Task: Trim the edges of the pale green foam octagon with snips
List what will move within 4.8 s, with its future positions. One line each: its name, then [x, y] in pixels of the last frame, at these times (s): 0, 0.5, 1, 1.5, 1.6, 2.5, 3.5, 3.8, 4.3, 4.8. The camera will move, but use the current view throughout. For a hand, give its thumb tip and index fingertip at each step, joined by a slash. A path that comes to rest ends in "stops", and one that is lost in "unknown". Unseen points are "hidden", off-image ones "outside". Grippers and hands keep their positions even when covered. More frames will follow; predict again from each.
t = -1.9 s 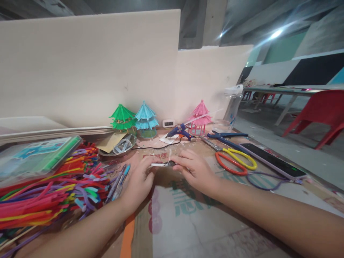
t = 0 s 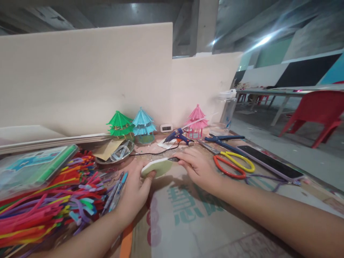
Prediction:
small metal snips: [175, 160] [173, 161] [174, 160] [172, 165] [172, 165] [172, 165] [178, 163] [179, 163] [171, 166] [171, 167]
left hand: [153, 170]/[154, 166] [154, 172]/[155, 166] [153, 171]/[153, 167] [155, 175]/[156, 170] [155, 176]/[156, 171] [155, 174]/[157, 170] [156, 171]/[155, 167] [155, 171]/[157, 167] [144, 178]/[156, 167] [144, 182]/[157, 169]
right hand: [178, 161]/[172, 158] [177, 162]/[171, 158] [178, 161]/[172, 158] [176, 167]/[168, 161] [176, 167]/[168, 162] [175, 167]/[168, 162] [172, 166]/[171, 169] [174, 166]/[171, 163] [174, 169]/[169, 163] [174, 169]/[169, 165]

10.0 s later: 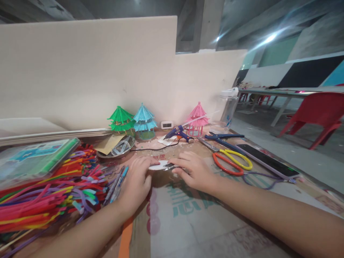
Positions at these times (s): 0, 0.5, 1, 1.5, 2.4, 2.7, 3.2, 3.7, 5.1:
small metal snips: [170, 166] [170, 167] [170, 165] [171, 163] [169, 167] [175, 157] [171, 163] stops
right hand: [173, 169]/[168, 164] [172, 169]/[167, 164] [173, 167]/[168, 164] [173, 166]/[168, 161] [172, 169]/[166, 165] [175, 160]/[171, 156] [173, 167]/[168, 161] stops

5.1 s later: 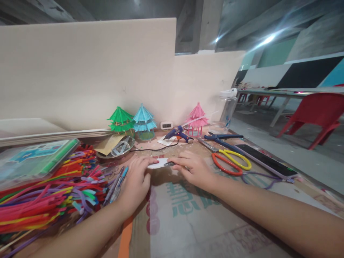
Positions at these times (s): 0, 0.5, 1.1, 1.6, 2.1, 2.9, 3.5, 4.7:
small metal snips: [170, 164] [180, 159] [175, 153] [173, 155] stops
left hand: [146, 171]/[157, 164] [155, 164]/[155, 160] [155, 166]/[155, 160] [151, 164]/[152, 159] [153, 165]/[154, 160] [153, 164]/[154, 160] [154, 165]/[154, 161] [151, 165]/[153, 160]
right hand: [173, 166]/[167, 162] [173, 161]/[171, 160] [177, 155]/[170, 150] [176, 156]/[171, 154] [175, 158]/[171, 155] [177, 156]/[171, 155] [176, 159]/[170, 155] [175, 159]/[170, 156]

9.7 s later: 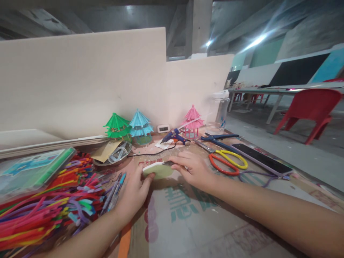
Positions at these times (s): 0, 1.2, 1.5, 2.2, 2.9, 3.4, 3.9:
left hand: [152, 173]/[153, 167] [150, 173]/[153, 166] [151, 173]/[153, 169] [151, 174]/[153, 172] [150, 173]/[153, 168] [151, 174]/[154, 173] [151, 174]/[154, 174]

